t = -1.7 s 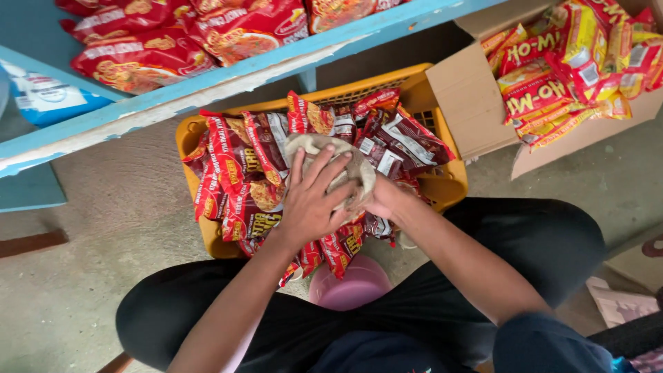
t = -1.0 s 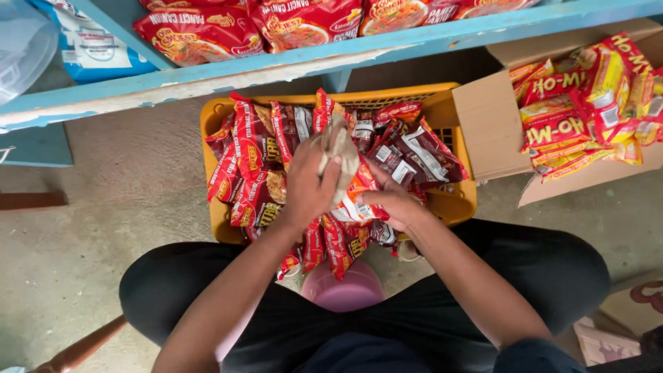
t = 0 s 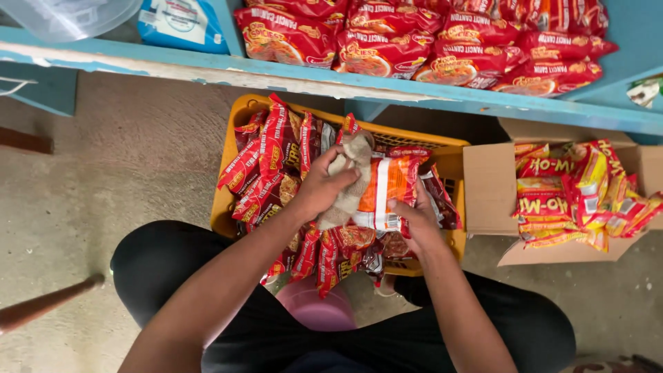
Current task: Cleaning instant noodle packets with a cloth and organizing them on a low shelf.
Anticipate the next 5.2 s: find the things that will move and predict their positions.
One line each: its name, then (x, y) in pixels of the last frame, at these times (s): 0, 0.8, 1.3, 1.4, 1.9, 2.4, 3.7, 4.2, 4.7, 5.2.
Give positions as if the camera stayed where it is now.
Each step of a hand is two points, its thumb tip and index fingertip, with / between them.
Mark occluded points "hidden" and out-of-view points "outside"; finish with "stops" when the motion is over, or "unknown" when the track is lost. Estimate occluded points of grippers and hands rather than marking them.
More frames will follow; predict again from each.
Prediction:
beige striped cloth: (349, 180) (348, 212) (360, 207) (359, 211) (341, 170) (347, 184) (355, 196) (367, 201) stops
red and orange Pancit Canton noodle packet: (388, 190) (364, 228) (374, 226) (370, 228) (377, 200) (372, 202) (374, 224) stops
left hand: (360, 176)/(359, 157) (359, 198)/(367, 181) (364, 209)/(371, 187) (360, 208)/(369, 190) (350, 169)/(347, 151) (349, 170)/(352, 156) (359, 185)/(352, 182) (372, 201)/(363, 190) (371, 194)/(361, 186) (371, 194)/(360, 188)
right hand: (393, 204)/(399, 175) (370, 224)/(371, 196) (380, 216)/(381, 193) (377, 220)/(376, 200) (385, 198)/(387, 182) (382, 197)/(385, 186) (372, 208)/(376, 187) (377, 204)/(378, 189) (377, 201)/(379, 188) (382, 200)/(381, 191)

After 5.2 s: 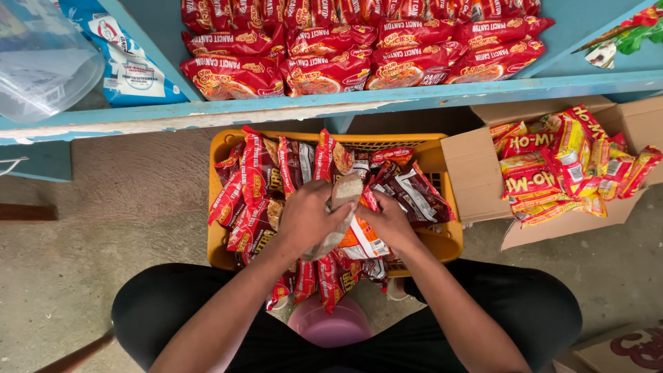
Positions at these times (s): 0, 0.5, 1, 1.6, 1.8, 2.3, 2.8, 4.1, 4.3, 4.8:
beige striped cloth: (341, 210) (342, 212) (342, 215) (344, 218) (344, 218) (345, 216) (346, 218) (347, 214) (347, 212) (310, 192)
red and orange Pancit Canton noodle packet: (362, 232) (362, 237) (363, 235) (363, 236) (363, 236) (361, 234) (360, 233) (362, 226) (361, 225) (361, 218)
left hand: (347, 205)/(337, 201) (349, 206)/(336, 204) (347, 210)/(335, 209) (346, 213)/(336, 206) (347, 214)/(336, 204) (348, 213)/(337, 205) (346, 215)/(338, 207) (347, 216)/(340, 205) (346, 214)/(338, 204) (317, 176)/(305, 175)

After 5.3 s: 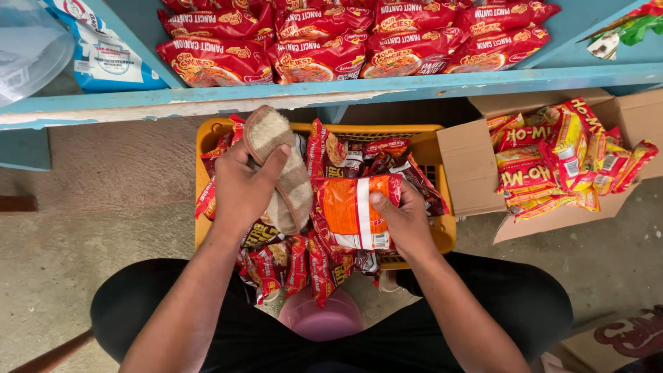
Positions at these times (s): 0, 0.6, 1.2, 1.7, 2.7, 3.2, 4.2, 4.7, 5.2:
beige striped cloth: (280, 171) (327, 205) (307, 175) (314, 171) (298, 187) (292, 185) (302, 195) (317, 205) (317, 203)
red and orange Pancit Canton noodle packet: (357, 212) (358, 218) (363, 214) (356, 206) (365, 207) (363, 209) (365, 207) (367, 204) (368, 201)
left hand: (285, 151)/(282, 155) (329, 173)/(327, 193) (347, 204)/(362, 186) (294, 158)/(321, 169) (334, 202)/(336, 196) (339, 196)/(341, 193) (336, 194)/(338, 193) (335, 191)/(334, 195) (329, 187)/(326, 187)
right hand: (375, 197)/(375, 189) (373, 195)/(359, 192) (371, 196)/(360, 198) (373, 192)/(365, 183) (381, 186)/(373, 178) (367, 195)/(362, 191) (374, 189)/(369, 185) (377, 184)/(373, 181) (385, 180)/(379, 176)

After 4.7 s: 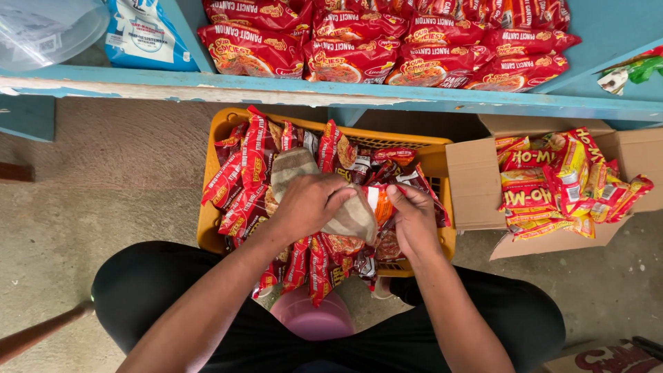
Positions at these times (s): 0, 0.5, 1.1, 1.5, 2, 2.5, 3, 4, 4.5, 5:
beige striped cloth: (331, 203) (331, 201) (328, 181) (310, 204) (346, 205) (337, 205) (322, 221) (323, 166) (349, 165) (376, 166)
red and orange Pancit Canton noodle packet: (378, 206) (379, 204) (371, 206) (376, 230) (378, 208) (372, 217) (363, 244) (379, 179) (372, 173) hidden
left hand: (351, 191)/(348, 195) (345, 186)/(340, 186) (342, 176)/(346, 175) (369, 225)/(368, 200) (353, 208)/(352, 203) (327, 196)/(324, 188) (322, 229)/(321, 212) (317, 168)/(326, 151) (343, 191)/(348, 178) (366, 186)/(372, 171)
right hand: (389, 188)/(386, 184) (398, 184)/(393, 180) (379, 201)/(379, 197) (372, 207)/(379, 213) (362, 228)/(366, 206) (364, 221)/(365, 216) (357, 246)/(356, 221) (399, 167)/(380, 165) (359, 183)/(352, 178) unknown

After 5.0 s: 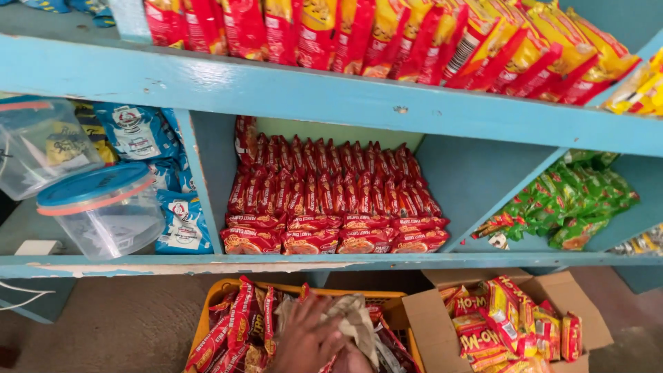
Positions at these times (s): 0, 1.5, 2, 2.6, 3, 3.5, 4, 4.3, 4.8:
beige striped cloth: (347, 319) (346, 321) (339, 318) (319, 327) (314, 322) (314, 309) (329, 306) (325, 333) (311, 366)
red and orange Pancit Canton noodle packet: hidden (315, 331) (297, 347) (354, 306) (337, 359) (331, 349) (353, 333) (353, 328) (344, 342)
left hand: (341, 337)/(345, 324) (350, 370)/(357, 333) (351, 364)/(350, 333) (324, 323)/(306, 291) (317, 335)/(310, 296) (315, 318)/(308, 295) (340, 321)/(334, 295) (329, 305)/(318, 297) (314, 345)/(312, 340)

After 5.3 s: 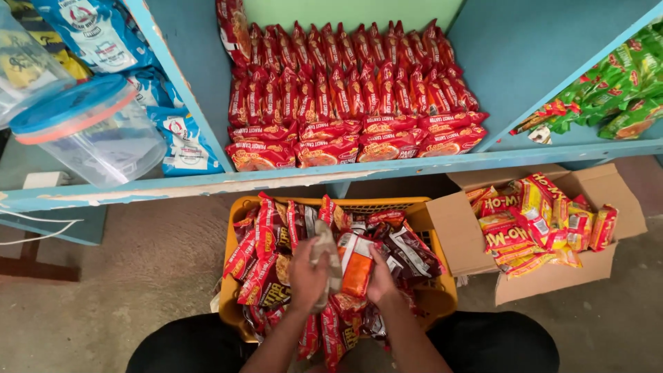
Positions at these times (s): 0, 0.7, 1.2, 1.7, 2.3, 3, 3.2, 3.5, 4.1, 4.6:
beige striped cloth: (324, 261) (301, 241) (290, 243) (299, 279) (283, 275) (258, 251) (269, 273) (262, 250) (270, 257) (270, 257)
red and orange Pancit Canton noodle packet: (356, 264) hidden hidden (340, 239) (337, 246) (347, 243) (351, 242) (374, 214) (344, 232) (365, 229)
left hand: (325, 255)/(321, 237) (340, 257)/(337, 235) (334, 268)/(329, 243) (301, 238)/(312, 238) (285, 230)/(299, 229) (288, 226)/(295, 218) (290, 229)/(302, 227) (303, 233)/(291, 214) (310, 239)/(310, 221) (296, 240)/(302, 231)
right hand: (372, 246)/(355, 247) (356, 237)/(338, 240) (342, 238)/(327, 243) (367, 235)/(350, 239) (380, 244)/(360, 229) (351, 257)/(359, 236) (363, 253)/(368, 238) (380, 233)/(391, 218) (382, 241)/(390, 206) (387, 245)/(391, 230)

